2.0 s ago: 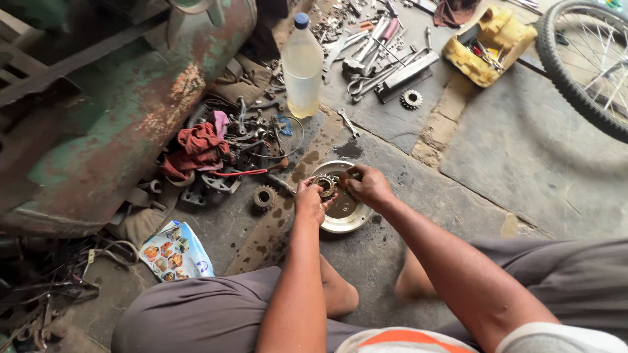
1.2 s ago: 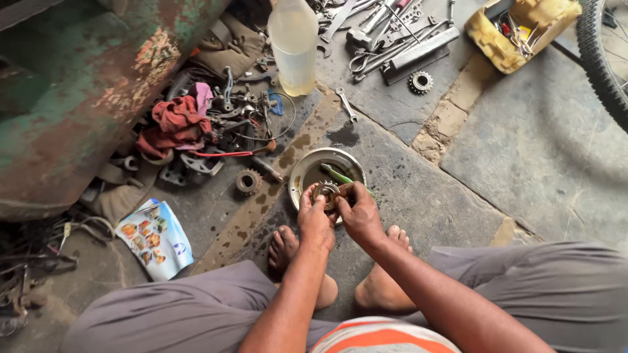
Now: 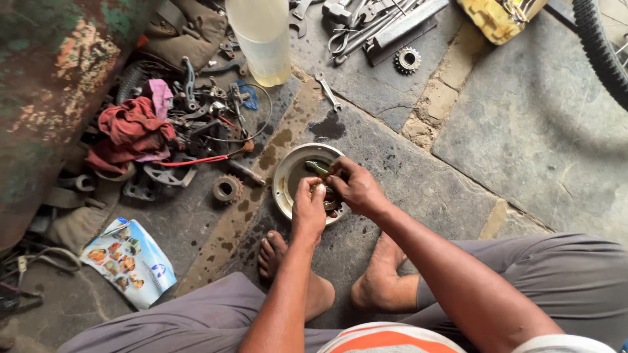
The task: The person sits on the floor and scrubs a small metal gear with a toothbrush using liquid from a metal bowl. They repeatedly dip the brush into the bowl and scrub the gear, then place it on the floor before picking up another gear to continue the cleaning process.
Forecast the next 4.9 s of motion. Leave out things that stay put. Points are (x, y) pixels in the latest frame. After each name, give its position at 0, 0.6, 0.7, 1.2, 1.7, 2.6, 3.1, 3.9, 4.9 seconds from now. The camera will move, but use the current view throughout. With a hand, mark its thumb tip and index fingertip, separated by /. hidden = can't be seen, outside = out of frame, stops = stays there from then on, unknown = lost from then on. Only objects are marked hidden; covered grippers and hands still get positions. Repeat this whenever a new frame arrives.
small toothed metal gear: (330, 199) (325, 197) (327, 201) (321, 194) (323, 194) (323, 188) (327, 193) (326, 190) (332, 197)
small orange scrubbing piece: hidden hidden hidden hidden (342, 184) (340, 181) (339, 180) (341, 182) (330, 179)

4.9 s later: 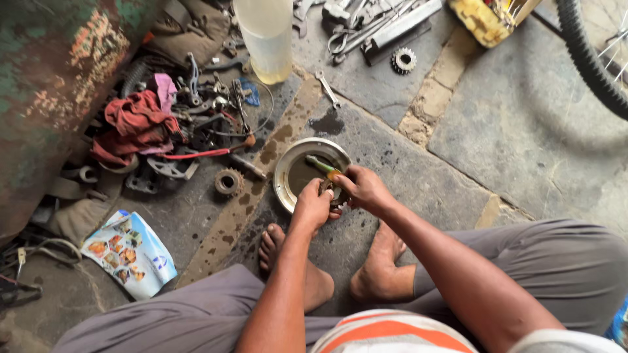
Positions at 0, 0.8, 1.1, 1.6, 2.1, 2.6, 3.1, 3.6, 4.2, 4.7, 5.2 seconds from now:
small toothed metal gear: (336, 194) (335, 191) (334, 188) (335, 191) (343, 192) (347, 203) (345, 199) (338, 194) (336, 188) (342, 198) (345, 202)
small orange scrubbing piece: (334, 176) (343, 181) (346, 186) (342, 184) (355, 189) (339, 187) (345, 181) (357, 181) (353, 186) (350, 181) (345, 184)
right hand: (336, 178)/(343, 185) (340, 181)/(339, 189) (346, 183)/(341, 184) (343, 180)/(337, 182) (346, 187)/(341, 185) (341, 190)/(346, 194) (343, 185)/(346, 191) (355, 176)/(354, 176) (348, 186)/(355, 188) (349, 187)/(355, 184) (346, 186)/(348, 184)

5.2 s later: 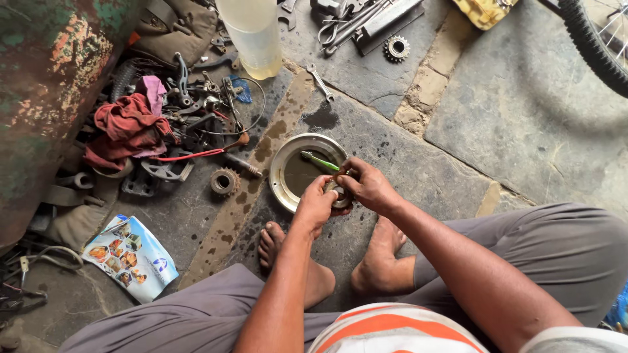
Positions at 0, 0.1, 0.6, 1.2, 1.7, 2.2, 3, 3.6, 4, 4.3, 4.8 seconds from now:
small toothed metal gear: (339, 195) (337, 193) (332, 189) (331, 186) (331, 186) (335, 184) (340, 199) (340, 189) (341, 199) (341, 199) (339, 189)

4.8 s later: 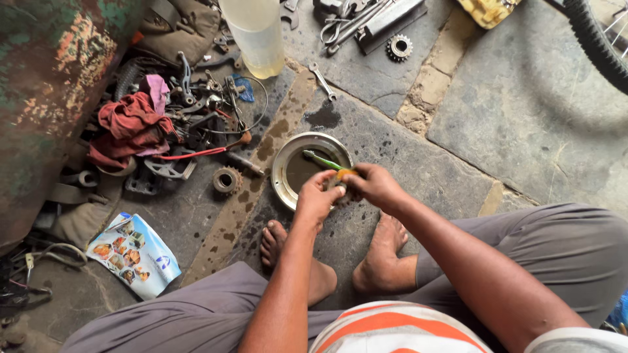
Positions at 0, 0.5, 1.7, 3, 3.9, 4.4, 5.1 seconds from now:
small toothed metal gear: (339, 189) (339, 193) (331, 192) (331, 193) (330, 185) (338, 177) (343, 191)
small orange scrubbing piece: (345, 175) (340, 170) hidden hidden hidden (355, 164) (356, 188)
left hand: (341, 192)/(338, 176) (338, 192)/(339, 180) (318, 171)/(332, 175) (295, 161)/(340, 176) (307, 165)/(330, 165) (333, 180)/(334, 171) (338, 190)/(339, 183)
right hand: (343, 180)/(342, 181) (340, 175)/(342, 178) (341, 193)/(342, 188) (343, 198)/(347, 196) (344, 206)/(345, 198) (359, 162)/(359, 164) (355, 186)/(344, 180)

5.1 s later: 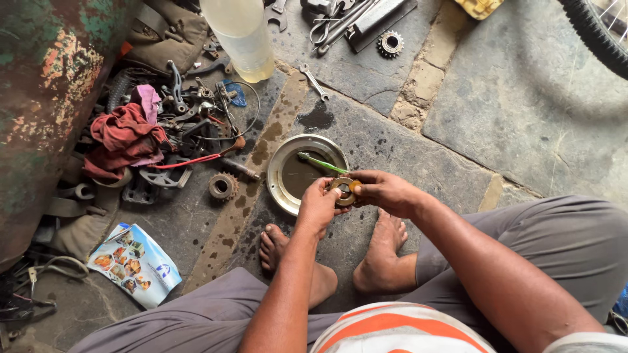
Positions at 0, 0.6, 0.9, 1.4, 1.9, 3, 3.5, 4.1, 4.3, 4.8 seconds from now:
small toothed metal gear: (343, 190) (348, 197) (338, 184) (329, 181) (334, 185) (343, 195) (343, 197) (325, 187) (322, 182) (336, 191)
small orange scrubbing piece: (355, 186) (339, 182) (354, 183) (350, 183) (353, 174) (334, 182) (338, 182) (357, 170) (347, 175) (334, 178)
left hand: (339, 189)/(340, 182) (343, 191)/(346, 186) (334, 186)/(330, 178) (333, 184)/(327, 174) (333, 185)/(330, 174) (340, 192)/(342, 177) (340, 194)/(341, 180) (316, 178)/(313, 180) (315, 178)/(315, 176) (333, 186)/(334, 177)
right hand: (354, 184)/(344, 179) (341, 182)/(349, 187) (352, 182)/(346, 176) (352, 182)/(352, 182) (355, 175)/(351, 171) (341, 179)/(349, 187) (341, 182)/(346, 189) (358, 167)/(353, 164) (348, 176)/(346, 173) (339, 178)/(346, 185)

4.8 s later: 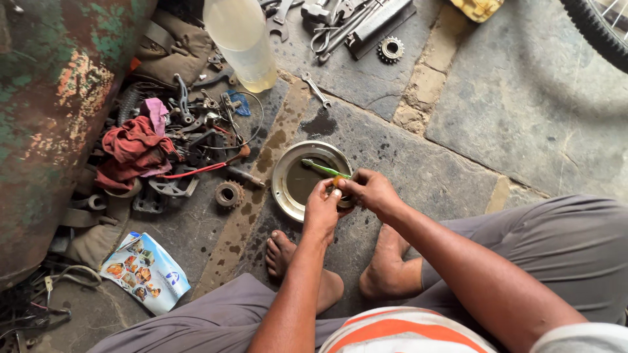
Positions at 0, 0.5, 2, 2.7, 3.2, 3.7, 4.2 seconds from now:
small orange scrubbing piece: (339, 182) (353, 188) (367, 168) (342, 170) (349, 175) (350, 182) (344, 185)
right hand: (343, 183)/(351, 189) (347, 186)/(344, 190) (367, 166)/(364, 167) (348, 178)/(351, 184) (348, 177)/(346, 185) (346, 183)/(345, 186) (346, 183)/(352, 188)

